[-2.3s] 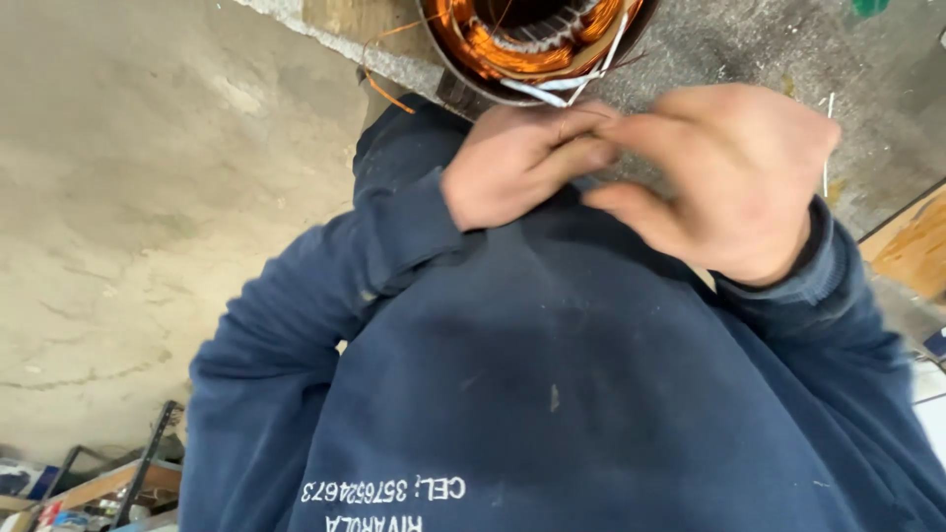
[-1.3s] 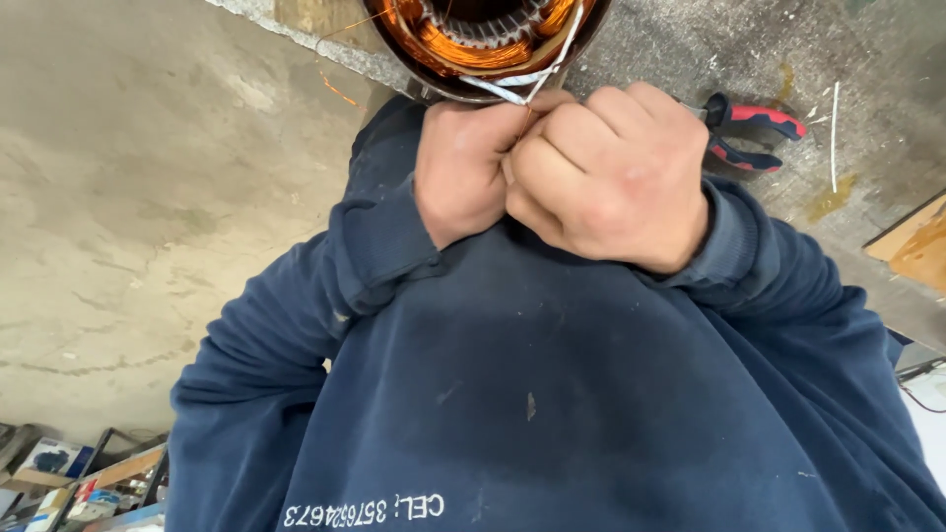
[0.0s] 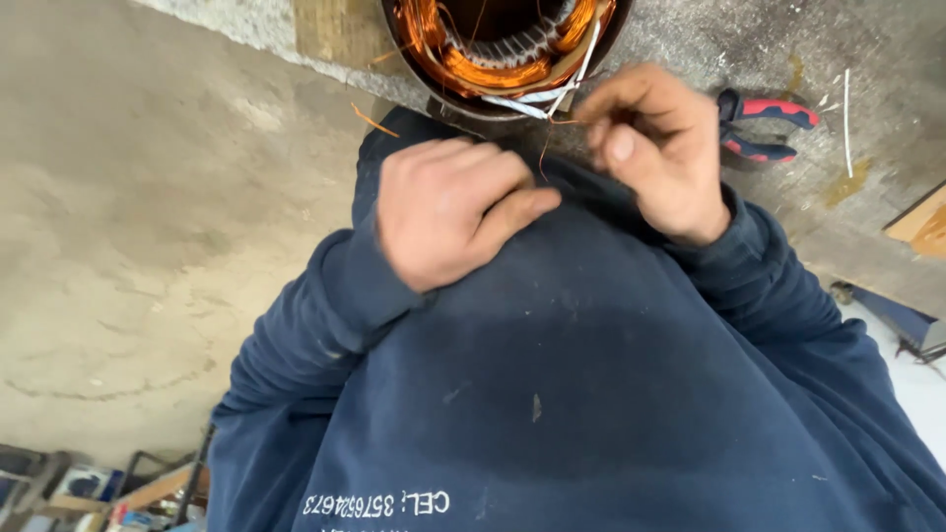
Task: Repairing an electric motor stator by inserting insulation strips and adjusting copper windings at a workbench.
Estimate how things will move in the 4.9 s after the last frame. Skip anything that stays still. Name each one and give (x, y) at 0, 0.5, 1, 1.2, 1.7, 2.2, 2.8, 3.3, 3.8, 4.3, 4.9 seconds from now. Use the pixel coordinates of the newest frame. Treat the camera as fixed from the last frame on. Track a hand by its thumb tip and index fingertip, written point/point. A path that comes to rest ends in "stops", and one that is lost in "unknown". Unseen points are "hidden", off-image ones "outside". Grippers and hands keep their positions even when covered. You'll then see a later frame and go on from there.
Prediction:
copper lead wires with white sleeves: (551, 123) (604, 95) (615, 103) (609, 109) (591, 102) (587, 115) (576, 108) (582, 110) (575, 98) (576, 103) (579, 108)
left hand: (546, 191)/(508, 191) (539, 116)/(578, 87) (542, 124)/(582, 101) (541, 119)/(584, 101) (548, 112)/(583, 96) (549, 110)/(587, 99) (545, 103)/(577, 99) (540, 107)/(570, 101) (543, 106)/(575, 95) (548, 115)/(600, 99) (552, 93)/(579, 93)
right hand: (612, 136)/(591, 120) (596, 126)/(591, 121) (623, 123)/(616, 107) (692, 146)/(636, 158) (570, 133)/(582, 124) (621, 138)/(568, 174) (584, 119)/(561, 147) (569, 123)/(600, 112) (595, 118)/(548, 132) (572, 121)/(583, 113) (619, 167)/(629, 155)

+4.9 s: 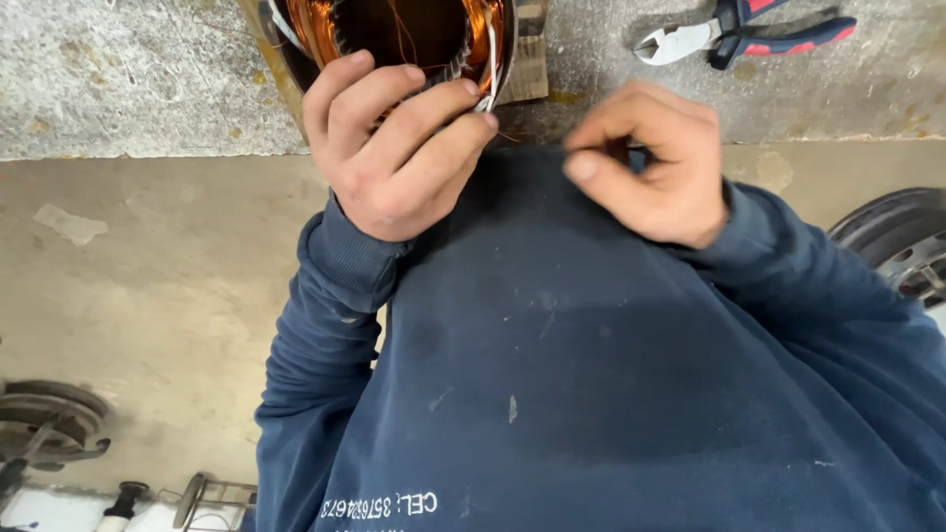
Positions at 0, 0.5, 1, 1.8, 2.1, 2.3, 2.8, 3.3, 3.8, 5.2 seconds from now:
copper lead wires with white sleeves: (495, 126) (491, 116) (512, 129) (498, 99) (503, 102) (503, 105) (505, 108) (506, 122) (516, 120) (505, 122)
left hand: (469, 121)/(483, 115) (467, 123)/(478, 115) (464, 124)/(496, 106) (476, 122)/(496, 99) (476, 126)/(492, 102) (470, 123)/(493, 109) (483, 126)/(498, 111) (496, 124)/(502, 116) (502, 128)/(507, 116) (489, 126)/(491, 117)
right hand: (574, 157)/(582, 141) (501, 126)/(506, 122) (579, 168)/(590, 163) (509, 123)/(519, 105) (510, 130)/(524, 107) (512, 134)/(527, 112) (521, 130)/(539, 99) (534, 120)/(521, 152) (527, 128)/(534, 111) (574, 84)/(527, 140)

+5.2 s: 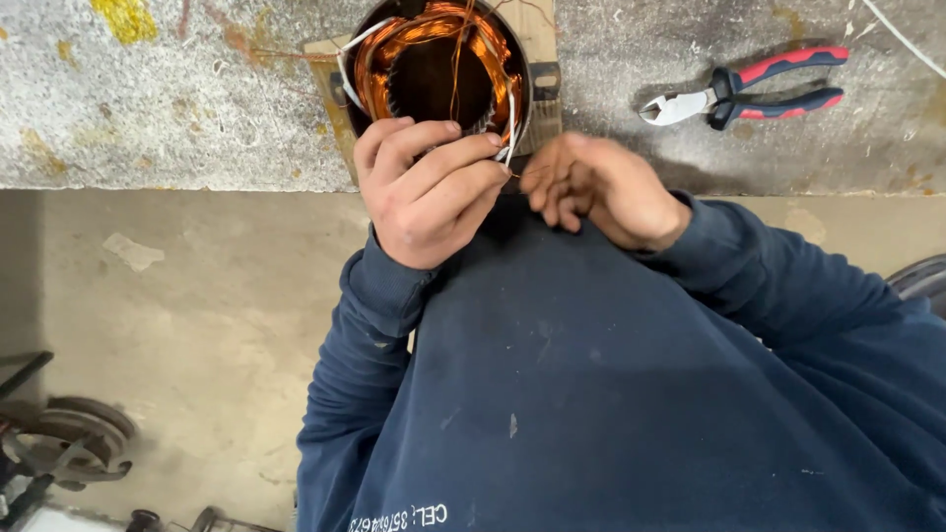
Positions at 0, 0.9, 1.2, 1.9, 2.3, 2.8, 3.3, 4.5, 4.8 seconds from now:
right hand: (574, 134)/(534, 182) (563, 158)/(528, 172) (529, 159)/(524, 206) (561, 128)/(521, 186) (524, 179)/(535, 183) (562, 127)/(531, 194) (524, 180)/(542, 166) (542, 158)/(526, 203) (528, 179)/(544, 179)

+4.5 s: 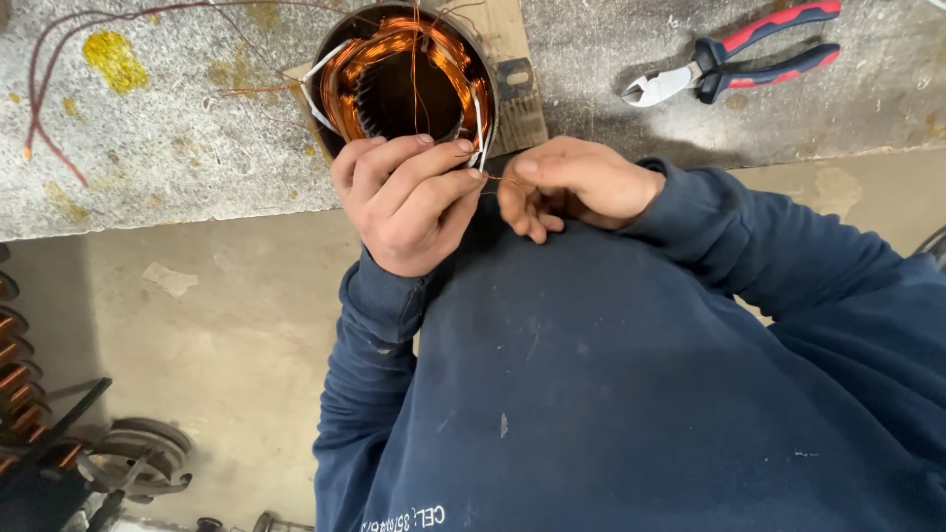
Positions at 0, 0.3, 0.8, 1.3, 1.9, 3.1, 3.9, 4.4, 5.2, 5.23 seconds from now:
red and blue diagonal cutters: (726, 64) (726, 64) (726, 64) (726, 64) (726, 64) (662, 52) (521, 156) (517, 137) (526, 142) (525, 142)
copper lead wires with white sleeves: (491, 176) (491, 176) (489, 178) (494, 174) (490, 171) (430, 196) (422, 189) (420, 192) (428, 194) (428, 194)
left hand: (476, 171)/(470, 172) (478, 171)/(468, 172) (476, 173)/(466, 175) (479, 171)/(469, 173) (473, 166)/(468, 167) (446, 230)/(486, 219) (432, 233)/(478, 235) (430, 239)/(470, 229) (438, 248)/(477, 242) (439, 248)/(477, 242)
right hand: (525, 163)/(515, 208) (513, 185)/(529, 183) (519, 177)/(523, 205) (533, 166)/(528, 188) (512, 187)/(517, 175) (624, 111)/(599, 63) (518, 199)/(455, 178) (514, 170)/(448, 184) (510, 184)/(453, 195) (508, 187)/(454, 197)

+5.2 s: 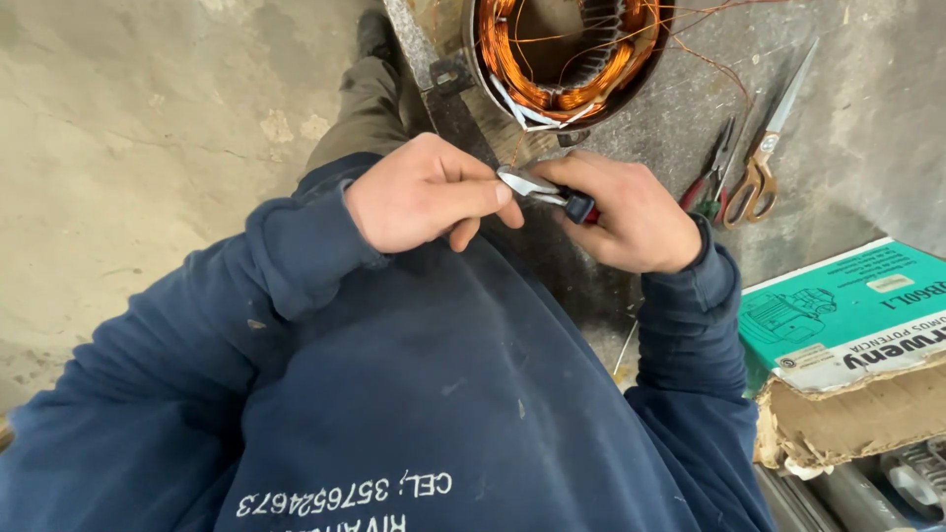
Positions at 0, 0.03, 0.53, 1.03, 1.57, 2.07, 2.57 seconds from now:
red and blue diagonal cutters: (566, 201) (565, 200) (563, 207) (637, 157) stops
copper lead wires with white sleeves: (519, 143) (519, 144) (527, 103) stops
left hand: (501, 193)/(513, 222) (502, 193)/(513, 223) (493, 199)/(504, 228) (532, 234)/(536, 230) (528, 261)/(523, 252) (510, 254)/(504, 241) (506, 251)/(527, 248)
right hand: (563, 219)/(531, 172) (560, 218)/(530, 173) (559, 225)/(530, 174) (563, 252)/(550, 214) (538, 266)/(560, 253) (549, 273)/(557, 253) unknown

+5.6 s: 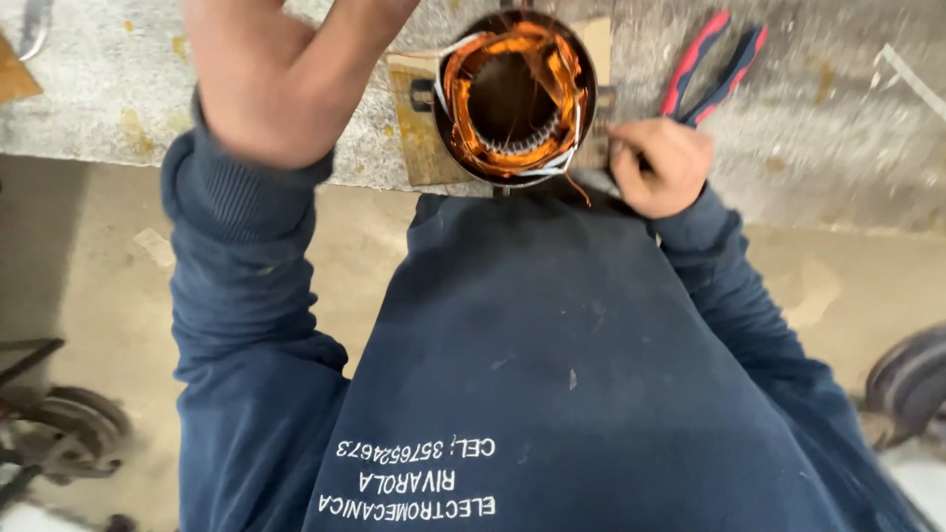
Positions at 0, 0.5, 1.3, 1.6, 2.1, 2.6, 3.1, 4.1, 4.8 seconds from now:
copper lead wires with white sleeves: (572, 182) (572, 182) (572, 182) (572, 182) (569, 184) (563, 183) (575, 163) (577, 168) (584, 171)
right hand: (623, 143)/(615, 131) (618, 154)/(614, 151) (612, 156)/(610, 153) (612, 187)/(612, 178) (570, 200)/(580, 212) (584, 195)/(594, 183) (609, 167)/(620, 166) (605, 179)/(602, 189) (659, 147)/(658, 149)

